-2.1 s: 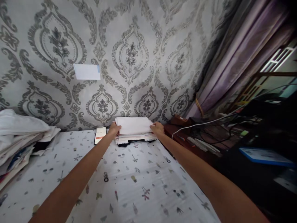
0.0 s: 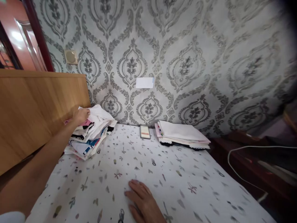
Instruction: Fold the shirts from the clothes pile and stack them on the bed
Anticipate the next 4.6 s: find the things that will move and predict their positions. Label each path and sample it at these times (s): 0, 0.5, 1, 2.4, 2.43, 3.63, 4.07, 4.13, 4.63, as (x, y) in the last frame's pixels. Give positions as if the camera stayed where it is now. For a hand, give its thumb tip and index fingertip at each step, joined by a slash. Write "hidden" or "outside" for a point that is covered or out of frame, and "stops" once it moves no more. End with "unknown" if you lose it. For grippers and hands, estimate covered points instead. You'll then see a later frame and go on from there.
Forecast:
white FILA T-shirt: (97, 114) (121, 128) (138, 182) (166, 185) (167, 185) (143, 150) (148, 161) (149, 171) (152, 183)
left hand: (88, 113)/(89, 114) (135, 139)/(139, 140) (134, 186)/(137, 191) outside outside (105, 122)/(101, 120) (87, 158)/(94, 151) (87, 175)/(95, 170) (87, 197)/(85, 193)
right hand: (131, 206)/(122, 192) (151, 175)/(136, 173) (157, 194)/(150, 183) outside/(150, 209) outside/(150, 209) (222, 144)/(231, 142) (243, 188)/(246, 182) (233, 204)/(238, 199) outside

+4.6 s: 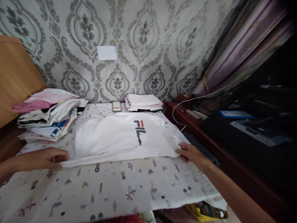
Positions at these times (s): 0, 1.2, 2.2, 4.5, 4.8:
white FILA T-shirt: (122, 139) (113, 145) (115, 138) (116, 156) (119, 149)
left hand: (64, 161)/(62, 161) (74, 130)/(73, 130) unknown
right hand: (173, 150)/(179, 150) (149, 130)/(146, 127) (149, 94)/(151, 92) (169, 166)/(165, 168) (140, 138)/(137, 131)

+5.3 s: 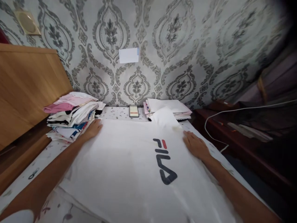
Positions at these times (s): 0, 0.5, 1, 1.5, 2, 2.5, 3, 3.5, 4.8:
left hand: (101, 125)/(101, 120) (100, 117)/(100, 117) (124, 133)/(125, 127) (103, 127)/(104, 123) (117, 170)/(124, 158) (118, 177)/(127, 165) (118, 175)/(127, 165) stops
right hand: (184, 138)/(183, 132) (185, 138)/(184, 132) (167, 136)/(164, 132) (186, 137)/(184, 131) (220, 192)/(224, 191) (226, 188)/(229, 183) (190, 164)/(185, 152) (198, 147)/(198, 141) unknown

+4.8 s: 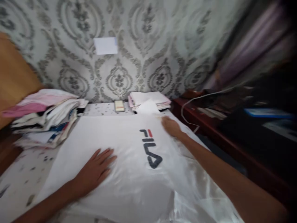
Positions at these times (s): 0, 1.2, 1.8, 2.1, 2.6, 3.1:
white FILA T-shirt: (123, 161) (113, 160) (112, 163) (114, 164) (115, 162) (115, 162)
left hand: (108, 169)/(116, 159) (56, 172)/(64, 155) (60, 160)/(49, 163) (57, 160)/(51, 161) (90, 136)/(90, 129) (95, 138)/(95, 130)

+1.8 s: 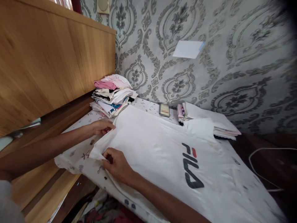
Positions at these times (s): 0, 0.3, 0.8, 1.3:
left hand: (120, 128)/(112, 126) (113, 127)/(110, 125) (138, 122)/(138, 117) (141, 127)/(141, 120)
right hand: (103, 163)/(104, 162) (94, 179)/(88, 171) (94, 183)/(94, 173) (117, 198)/(113, 188)

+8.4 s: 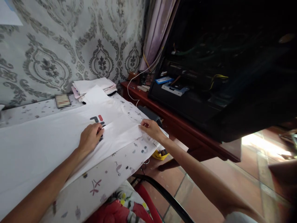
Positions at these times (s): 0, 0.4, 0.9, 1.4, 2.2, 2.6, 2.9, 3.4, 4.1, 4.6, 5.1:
white FILA T-shirt: (63, 141) (64, 141) (66, 146) (61, 146) (64, 145) (64, 145) (64, 145) (75, 145) (68, 141) (70, 147) (69, 148)
left hand: (102, 129)/(102, 132) (102, 129)/(102, 131) (45, 166)/(45, 166) outside outside (8, 182)/(10, 166) (36, 166)/(39, 152) (26, 123)/(26, 119) (12, 128)/(17, 132) (11, 137)/(20, 139) (62, 126)/(64, 122)
right hand: (139, 126)/(142, 128) (141, 127)/(141, 129) (119, 135)/(117, 135) (93, 148)/(92, 146) (90, 155)/(83, 147) (94, 146)/(87, 140) (108, 129)/(104, 124) (98, 91)/(98, 84) (104, 92)/(105, 91) (115, 108)/(115, 108) (112, 108)/(115, 110)

